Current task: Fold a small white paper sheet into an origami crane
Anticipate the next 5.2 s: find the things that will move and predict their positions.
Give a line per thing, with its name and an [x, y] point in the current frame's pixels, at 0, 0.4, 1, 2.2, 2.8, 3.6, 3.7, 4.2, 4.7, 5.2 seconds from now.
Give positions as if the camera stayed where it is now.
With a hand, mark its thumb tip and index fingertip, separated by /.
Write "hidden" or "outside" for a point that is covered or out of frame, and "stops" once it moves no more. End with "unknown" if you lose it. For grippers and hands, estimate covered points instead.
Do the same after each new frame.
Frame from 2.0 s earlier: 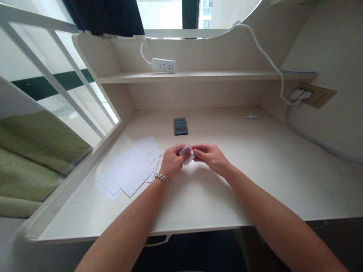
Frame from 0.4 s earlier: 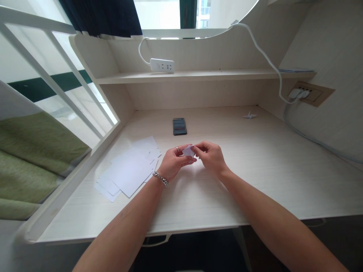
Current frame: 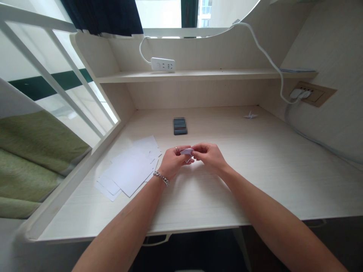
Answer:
small folded white origami paper: [188, 153] [188, 153] [187, 152] [193, 150] [195, 149] [192, 151] [192, 151] [190, 151] [194, 160] [195, 159]
left hand: [195, 154]/[192, 149] [195, 152]/[192, 149] [193, 154]/[192, 145] [191, 146]/[190, 148] [193, 149]/[191, 148] [193, 149]/[190, 149] [193, 149]/[190, 149] [194, 150]/[190, 151] [199, 157]/[195, 159] [197, 160]/[194, 161]
right hand: [191, 152]/[191, 151] [193, 152]/[190, 150] [191, 153]/[190, 152] [192, 148]/[192, 151] [193, 150]/[194, 150] [193, 149]/[190, 147] [193, 149]/[190, 148] [192, 150]/[189, 151] [192, 151]/[192, 153] [196, 142]/[194, 150]

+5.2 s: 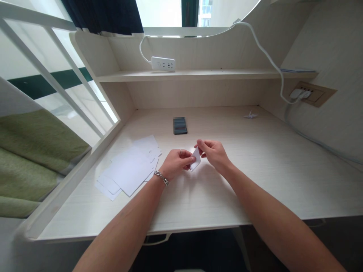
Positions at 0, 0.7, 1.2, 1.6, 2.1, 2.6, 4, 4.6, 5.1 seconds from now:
small folded white origami paper: [195, 159] [194, 150] [194, 149] [194, 146] [196, 147] [195, 147] [191, 153] [194, 154] [193, 154]
left hand: [197, 160]/[195, 161] [195, 149]/[190, 147] [197, 153]/[192, 148] [197, 153]/[194, 151] [198, 155]/[197, 154] [197, 154]/[195, 155] [194, 150]/[189, 147] [194, 153]/[193, 157] [192, 153]/[192, 156]
right hand: [197, 142]/[195, 149] [192, 150]/[195, 150] [193, 148]/[197, 149] [194, 145]/[198, 146] [195, 145]/[199, 146] [195, 145]/[198, 146] [192, 151]/[200, 150] stops

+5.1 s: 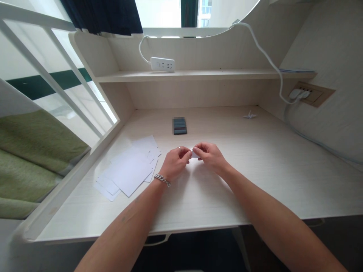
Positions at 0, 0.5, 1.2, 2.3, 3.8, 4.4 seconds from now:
small folded white origami paper: [193, 154] [193, 155] [192, 152] [187, 145] [193, 154] [193, 153]
left hand: [192, 153]/[192, 156] [190, 154]/[191, 157] [194, 154]/[191, 153] [189, 147]/[186, 146] [193, 152]/[191, 150] [193, 150]/[190, 147]
right hand: [193, 149]/[194, 153] [192, 151]/[191, 154] [192, 151]/[193, 154] [190, 152]/[188, 146] [192, 148]/[192, 147] [192, 147]/[192, 145]

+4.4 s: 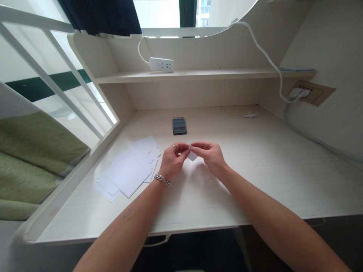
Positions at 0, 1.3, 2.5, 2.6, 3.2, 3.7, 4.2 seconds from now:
right hand: [191, 148]/[191, 146] [191, 148]/[196, 146] [185, 159]/[188, 155] [185, 160]/[189, 155] [187, 162]/[190, 154] [189, 149]/[192, 154] [195, 144]/[193, 148]

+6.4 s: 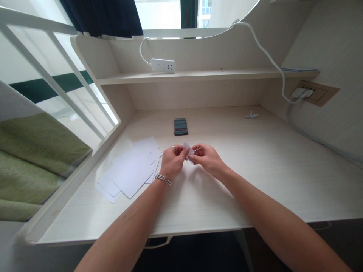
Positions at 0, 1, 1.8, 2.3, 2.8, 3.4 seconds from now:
left hand: [191, 149]/[189, 152] [189, 147]/[184, 147] [184, 144]/[177, 143] [187, 145]/[184, 151] [182, 141]/[184, 145] [189, 149]/[188, 145]
right hand: [187, 157]/[192, 152] [187, 157]/[190, 162] [189, 153]/[190, 161] [188, 158]/[192, 162] [191, 151]/[194, 159] [195, 149]/[194, 155]

